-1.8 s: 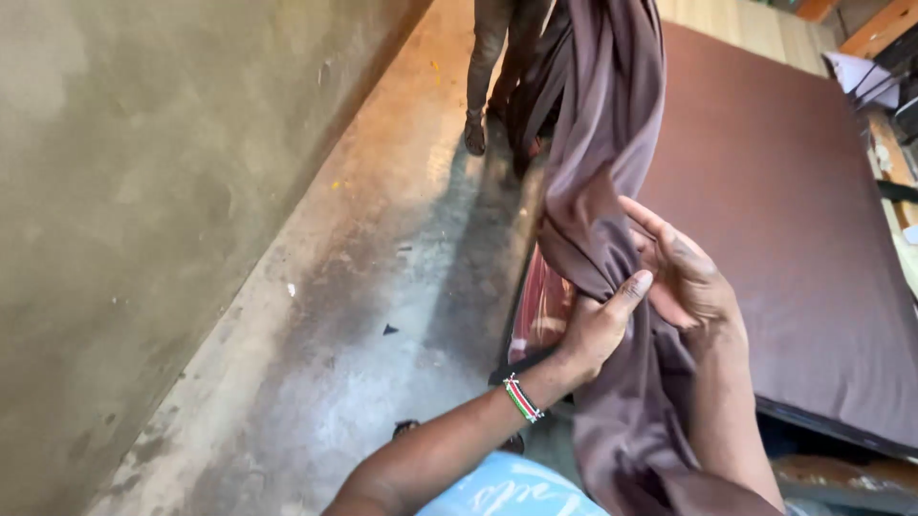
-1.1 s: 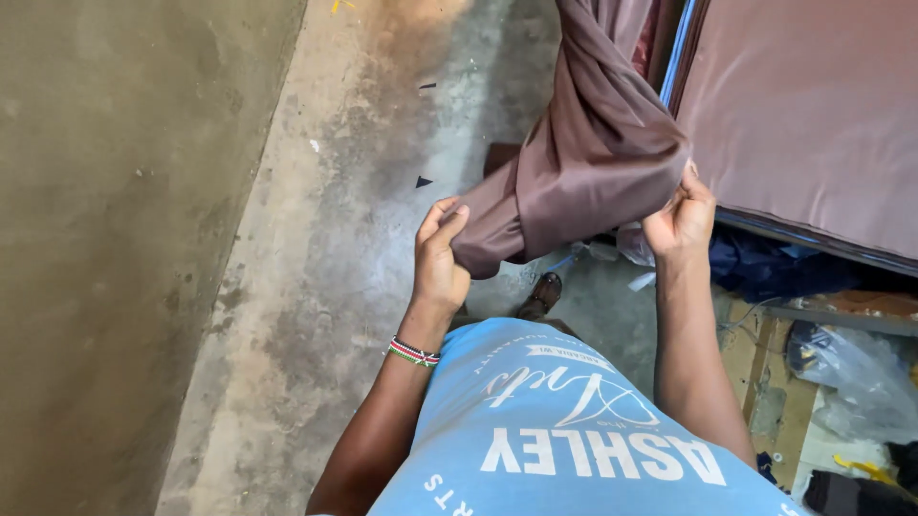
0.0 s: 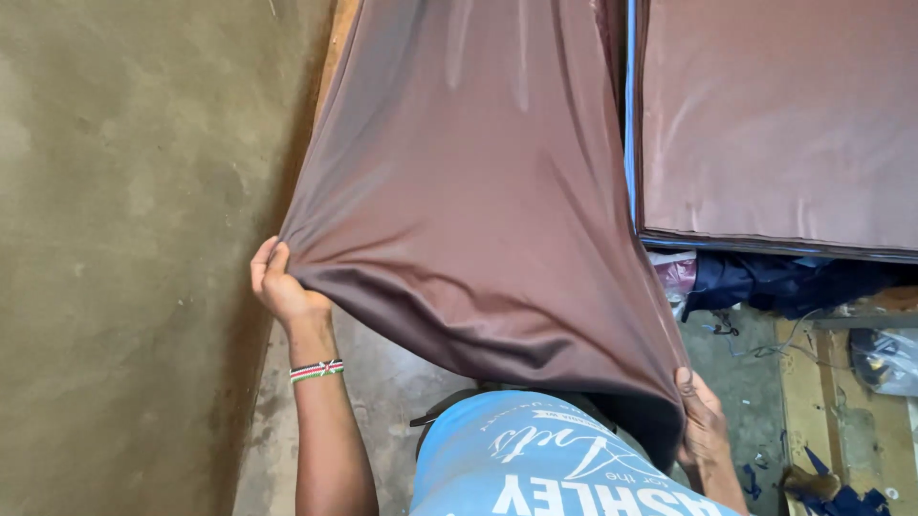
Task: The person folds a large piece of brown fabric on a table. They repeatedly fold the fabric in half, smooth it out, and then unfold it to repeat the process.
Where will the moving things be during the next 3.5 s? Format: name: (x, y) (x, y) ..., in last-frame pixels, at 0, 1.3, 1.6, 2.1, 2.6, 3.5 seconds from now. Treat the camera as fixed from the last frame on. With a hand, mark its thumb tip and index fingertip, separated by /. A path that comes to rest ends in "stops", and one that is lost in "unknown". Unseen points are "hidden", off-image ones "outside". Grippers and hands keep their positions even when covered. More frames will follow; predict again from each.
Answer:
large brown fabric sheet: (480, 201) (535, 187) (584, 209) (557, 177) (520, 141) (535, 129)
left hand: (286, 244)/(273, 237) (443, 232)/(451, 230) (536, 226)/(536, 223) (375, 236)/(375, 248) (493, 227)/(498, 227) (542, 212)/(545, 212)
right hand: (675, 369)/(659, 354) (617, 268)/(618, 282) (630, 277)/(632, 289) (773, 258)/(768, 262) (582, 274)/(588, 274) (562, 231)/(563, 219)

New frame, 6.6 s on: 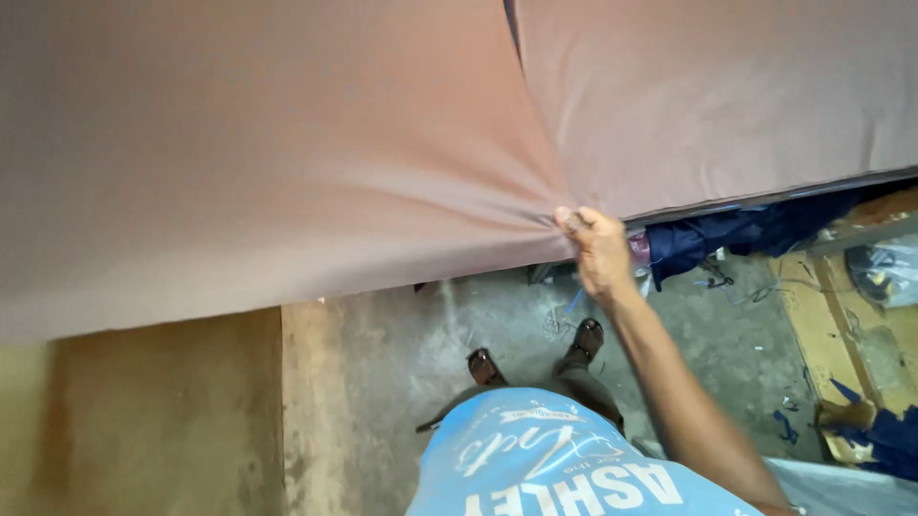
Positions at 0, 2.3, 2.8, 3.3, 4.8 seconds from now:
large brown fabric sheet: (287, 151) (630, 112) (660, 91) (705, 60) outside
left hand: (34, 360)/(25, 362) (534, 227)/(530, 234) (585, 192)/(568, 179) (844, 209)/(863, 148) outside

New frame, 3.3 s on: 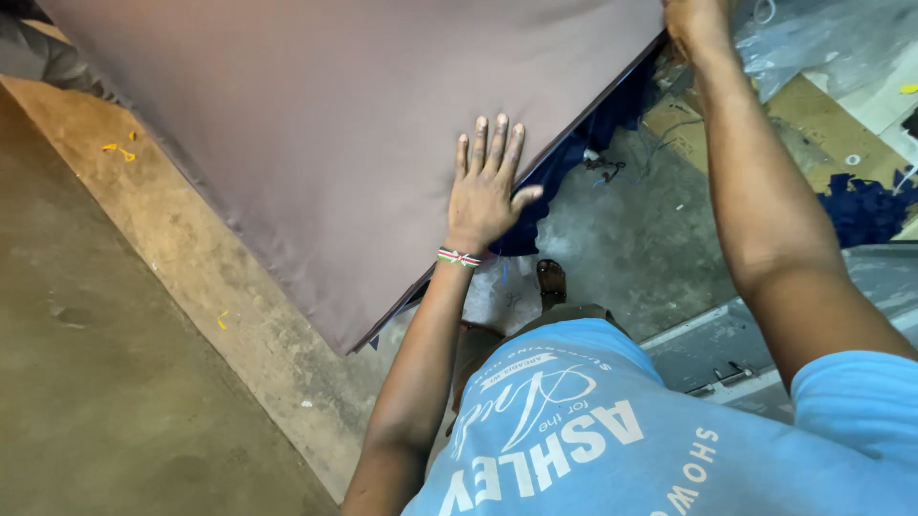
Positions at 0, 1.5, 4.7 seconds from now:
large brown fabric sheet: (344, 122) outside (392, 77)
left hand: (545, 191)/(521, 128) (658, 20)/outside (656, 14)/outside
right hand: (665, 0)/outside outside unknown

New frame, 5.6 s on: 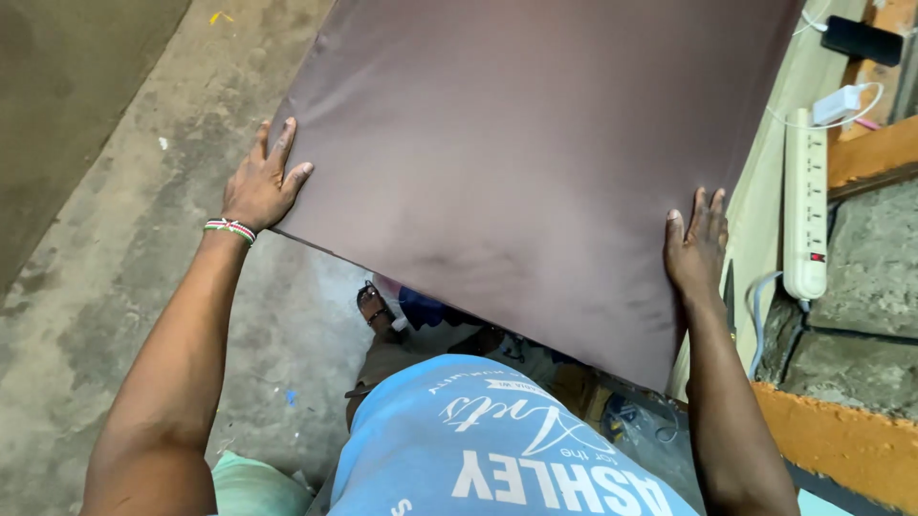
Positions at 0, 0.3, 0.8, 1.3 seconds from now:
large brown fabric sheet: (524, 158) (524, 158) (503, 135) (488, 99)
left hand: (308, 170)/(294, 126) (300, 175)/(257, 123) (283, 172)/(290, 171) (278, 192)/(285, 198)
right hand: (673, 219)/(700, 194) (662, 246)/(692, 227) (655, 264)/(681, 249) (652, 266)/(680, 249)

